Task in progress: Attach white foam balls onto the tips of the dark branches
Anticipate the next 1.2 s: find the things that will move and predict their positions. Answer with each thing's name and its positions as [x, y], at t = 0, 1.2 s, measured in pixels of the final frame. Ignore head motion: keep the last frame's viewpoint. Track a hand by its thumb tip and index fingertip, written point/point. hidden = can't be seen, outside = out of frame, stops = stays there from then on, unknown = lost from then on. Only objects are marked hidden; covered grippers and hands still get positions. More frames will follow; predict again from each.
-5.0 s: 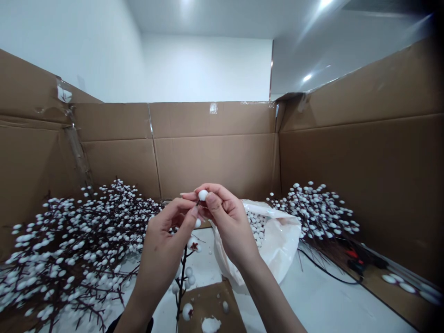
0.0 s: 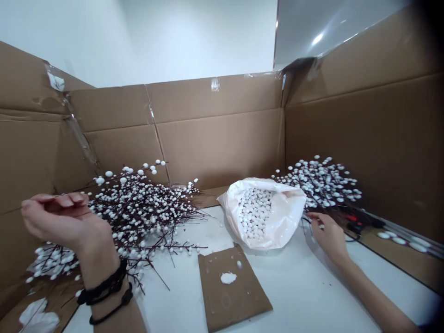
left hand: [42, 197]/[65, 202] [200, 242]/[205, 244]
right hand: [313, 219]/[306, 217] [274, 214]/[262, 221]

